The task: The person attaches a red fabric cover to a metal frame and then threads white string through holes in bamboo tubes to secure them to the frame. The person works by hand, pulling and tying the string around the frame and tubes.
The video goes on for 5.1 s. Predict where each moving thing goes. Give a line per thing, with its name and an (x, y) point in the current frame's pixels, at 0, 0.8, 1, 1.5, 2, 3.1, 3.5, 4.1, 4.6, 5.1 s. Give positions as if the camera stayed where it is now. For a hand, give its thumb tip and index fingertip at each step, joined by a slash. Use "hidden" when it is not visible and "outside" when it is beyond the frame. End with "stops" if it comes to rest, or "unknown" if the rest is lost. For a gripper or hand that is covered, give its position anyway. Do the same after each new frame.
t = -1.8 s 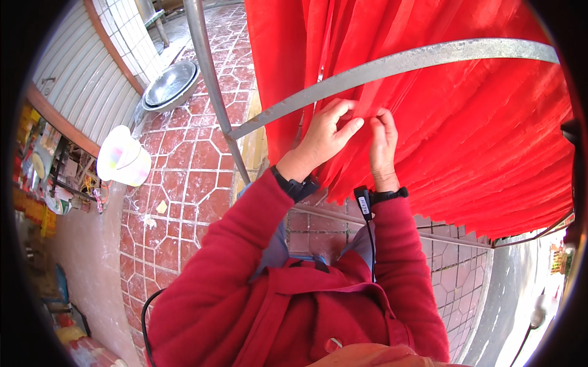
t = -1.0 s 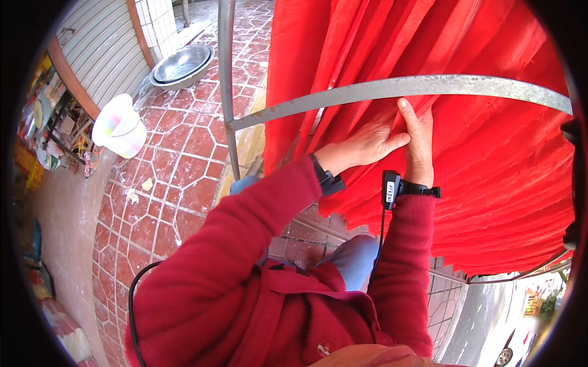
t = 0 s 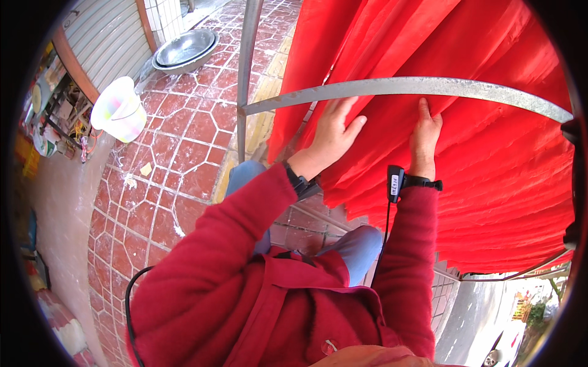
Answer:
red hanging strands: (427, 119) (423, 113) (424, 115) (426, 120) (417, 118) (417, 127) (415, 130) (408, 131) (407, 132) (406, 135)
left hand: (362, 117)/(355, 92) (353, 102)/(346, 78) (343, 98)/(334, 77) (361, 105)/(362, 78) (359, 104)/(363, 86) (347, 83)/(340, 81) (335, 78)/(329, 75) (344, 91)/(338, 82) (339, 91)/(339, 88) (336, 92)/(327, 88)
right hand: (424, 97)/(418, 93) (409, 89)/(403, 95) (417, 94)/(407, 97) (408, 88)/(403, 83) (381, 77)/(382, 74) (395, 82)/(396, 79) (396, 84)/(396, 81) (388, 90)/(389, 87) (383, 95)/(386, 92) (366, 110)/(368, 107)

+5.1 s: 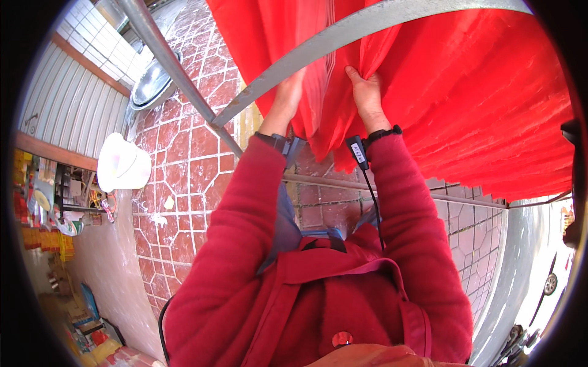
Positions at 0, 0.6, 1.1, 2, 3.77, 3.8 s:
red hanging strands: (404, 78) (422, 80) (432, 86) (437, 91) (443, 90) (444, 89)
left hand: (302, 61)/(295, 58) (319, 94)/(309, 80) (403, 110)/(390, 73) (387, 92)/(383, 78) (397, 88)/(393, 82) (400, 89)/(395, 82)
right hand: (347, 66)/(348, 61) (362, 93)/(360, 88) (417, 106)/(426, 97) (429, 108)/(443, 108) (431, 97)/(425, 94) (431, 98)/(425, 95)

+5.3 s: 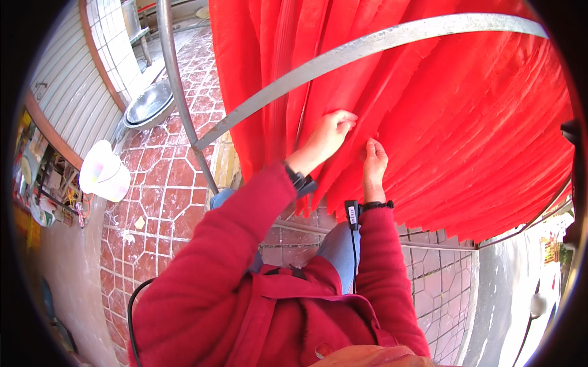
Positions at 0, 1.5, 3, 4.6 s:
red hanging strands: (390, 110) (395, 53) stops
left hand: (351, 121)/(354, 117) (324, 62)/(323, 48) outside outside
right hand: (370, 138)/(367, 135) (371, 41)/(360, 38) (355, 45)/(356, 48) outside

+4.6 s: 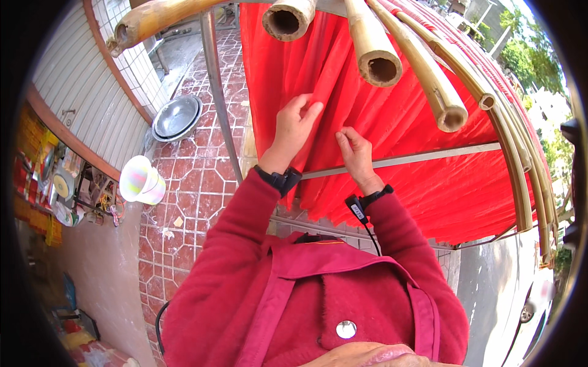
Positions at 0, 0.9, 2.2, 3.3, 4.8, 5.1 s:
red hanging strands: (377, 124) (385, 133) (403, 145) (408, 137) (410, 130) (419, 129)
thick bamboo pole: (370, 37) (370, 37) (370, 50) (310, 59) (325, 65) (334, 68)
smooth pale bamboo pole: (423, 69) (423, 69) (392, 79) (342, 91) (369, 100) (383, 103)
left hand: (319, 107)/(311, 98) (331, 98)/(323, 84) (375, 36)/(382, 20) (317, 54)/(321, 57) (362, 48)/(328, 29) (354, 46)/(322, 26)
right hand: (339, 134)/(338, 133) (345, 127)/(354, 108) (437, 67)/(449, 42) (395, 77)/(394, 77) (360, 58)/(369, 57) (367, 59)/(374, 57)

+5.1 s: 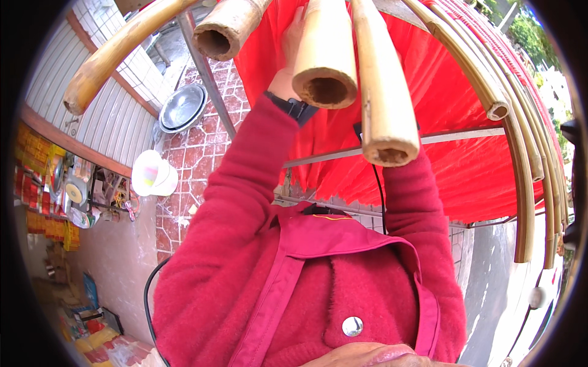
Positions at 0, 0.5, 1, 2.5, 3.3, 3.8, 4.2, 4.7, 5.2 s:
red hanging strands: (427, 106) (429, 105) (429, 106) (384, 122) (387, 119) (387, 119) (383, 123) (462, 109) (414, 104)
thick bamboo pole: (326, 50) (325, 54) (319, 57) (345, 48) (347, 40) (353, 44) (328, 49) (307, 63) (265, 61)
smooth pale bamboo pole: (383, 83) (386, 88) (379, 93) (421, 98) (442, 89) (459, 98) (443, 113) (406, 132) (333, 133)
left hand: (346, 24)/(309, 7) (350, 45)/(318, 26) (338, 45)/(317, 32) (343, 69)/(325, 54) (331, 76)/(316, 64) (329, 84)/(318, 76) (324, 87)/(311, 75) (358, 115)/(360, 102) (351, 72)/(348, 57)
right hand: (362, 37)/(371, 34) (355, 56)/(356, 50) (365, 65)/(369, 59) (355, 78)/(356, 70) (357, 86)/(353, 87) (347, 96)/(344, 94) (357, 97)/(354, 95) (353, 101)/(348, 97) (353, 97)/(349, 93)

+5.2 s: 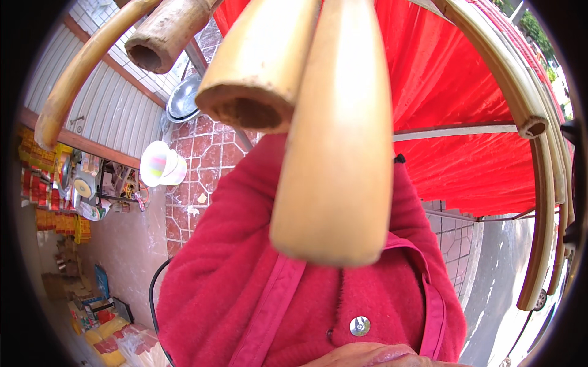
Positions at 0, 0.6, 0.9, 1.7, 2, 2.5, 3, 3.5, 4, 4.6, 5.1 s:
red hanging strands: (427, 101) (444, 108) (441, 108) (427, 109) (424, 112) (424, 111) (419, 111) stops
thick bamboo pole: (262, 55) (281, 69) (280, 69) (252, 51) (237, 50) (230, 41) (217, 38) (212, 36) (218, 32) (220, 31) (260, 31)
smooth pale bamboo pole: (340, 128) (369, 143) (364, 139) (315, 109) (294, 109) (291, 94) (261, 80) (265, 85) (270, 71) (269, 62) (308, 59)
left hand: (358, 65)/(354, 48) (367, 58)/(369, 25) (362, 47)/(354, 21) (347, 64)/(355, 45) (338, 69)/(350, 49) (311, 80)/(317, 65) (330, 84)/(334, 69) (312, 82)/(317, 68) (340, 108)/(350, 89) (348, 93)/(365, 76) (375, 43)/(369, 28)
right hand: (362, 91)/(358, 86) (357, 67)/(360, 57) (364, 69)/(359, 61) (379, 65)/(376, 60) (379, 64)/(373, 65) (378, 64)/(373, 60) (365, 75)/(362, 71) (371, 80)/(368, 76) (371, 85)/(367, 82) (380, 87)/(378, 84) (378, 87)/(376, 84)

